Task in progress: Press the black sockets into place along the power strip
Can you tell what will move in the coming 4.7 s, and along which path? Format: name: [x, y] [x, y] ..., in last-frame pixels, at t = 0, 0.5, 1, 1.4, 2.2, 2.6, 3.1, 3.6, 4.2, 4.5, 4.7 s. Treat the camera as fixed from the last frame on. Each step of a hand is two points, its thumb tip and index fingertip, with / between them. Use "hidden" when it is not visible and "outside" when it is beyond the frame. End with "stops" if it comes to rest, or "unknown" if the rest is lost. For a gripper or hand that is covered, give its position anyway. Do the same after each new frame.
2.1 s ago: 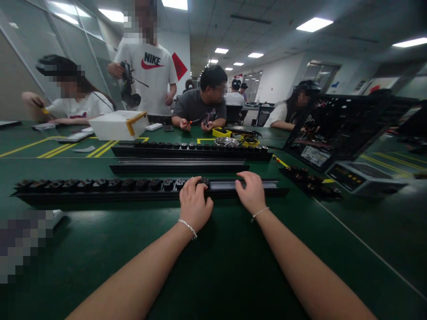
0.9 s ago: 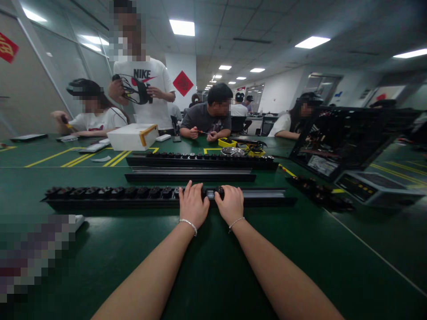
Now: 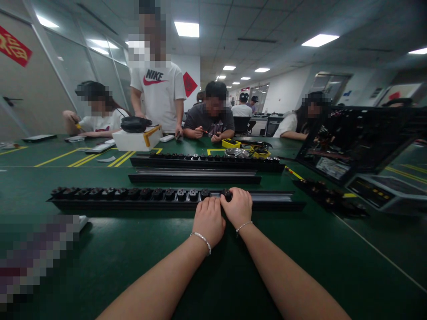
black socket module: [228, 196] [229, 195] [230, 195] [231, 195] [232, 195] [232, 195] [233, 194] [234, 195] [236, 194] stops
right hand: [224, 196]/[228, 194] [224, 195]/[228, 194] [225, 194]/[230, 194] [225, 194]/[230, 193] [227, 194]/[231, 193] [227, 194]/[231, 193] [228, 194]/[232, 192] [229, 194]/[232, 193] [230, 194]/[234, 192] stops

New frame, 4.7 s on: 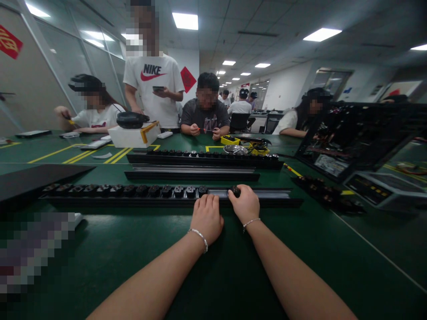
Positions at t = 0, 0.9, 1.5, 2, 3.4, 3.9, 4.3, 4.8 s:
black socket module: [237, 192] [241, 192] [243, 192] [244, 192] [251, 192] [253, 192] stops
right hand: [232, 190]/[235, 189] [233, 191]/[239, 190] [236, 190]/[241, 190] [237, 190]/[242, 191] [244, 190]/[249, 190] [247, 189]/[251, 190] stops

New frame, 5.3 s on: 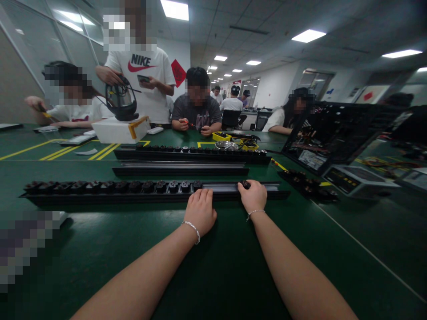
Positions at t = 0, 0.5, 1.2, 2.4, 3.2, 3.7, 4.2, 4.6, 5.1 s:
black socket module: [246, 185] [249, 185] [250, 185] [257, 186] [260, 185] [263, 185] [265, 185] stops
right hand: [240, 183]/[244, 183] [243, 183]/[246, 184] [243, 184]/[249, 186] [250, 184]/[257, 187] [253, 184]/[259, 187] [255, 185]/[261, 187] [258, 184]/[264, 186] stops

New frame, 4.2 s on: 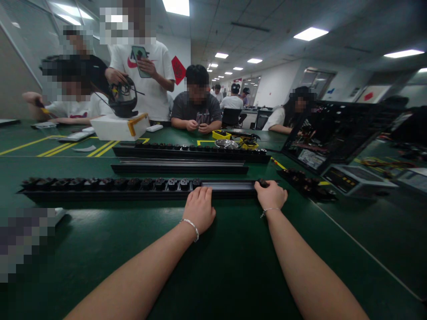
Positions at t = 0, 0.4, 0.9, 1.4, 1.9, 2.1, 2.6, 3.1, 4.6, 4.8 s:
black socket module: [264, 184] [265, 184] [266, 184] [268, 184] [270, 184] [272, 184] [273, 184] [275, 184] [278, 185] [279, 185]
right hand: [257, 183]/[263, 185] [258, 183]/[263, 185] [260, 183]/[265, 185] [262, 183]/[267, 185] [264, 182]/[269, 184] [265, 182]/[270, 184] [267, 182]/[271, 184] [268, 182]/[273, 184] [272, 183]/[277, 183] [272, 182]/[277, 183]

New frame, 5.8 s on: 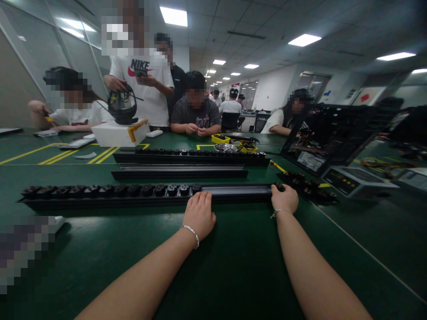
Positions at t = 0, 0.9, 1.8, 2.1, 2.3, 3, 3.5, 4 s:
black socket module: [281, 188] [282, 188] [285, 188] [286, 188] [287, 188] [288, 188] stops
right hand: [274, 185]/[278, 186] [275, 185]/[280, 186] [278, 186]/[284, 186] [279, 185]/[285, 186] [279, 185]/[285, 186] [280, 186]/[286, 186] stops

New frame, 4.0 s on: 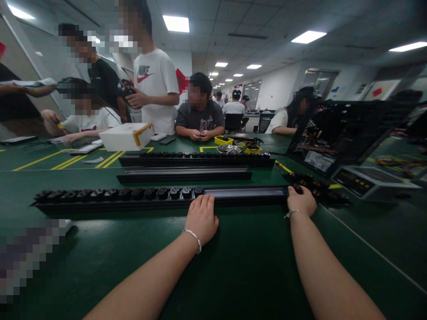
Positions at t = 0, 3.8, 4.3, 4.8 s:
right hand: [290, 187]/[296, 187] [224, 208]/[221, 195] [224, 208]/[221, 196] [216, 201]/[216, 192]

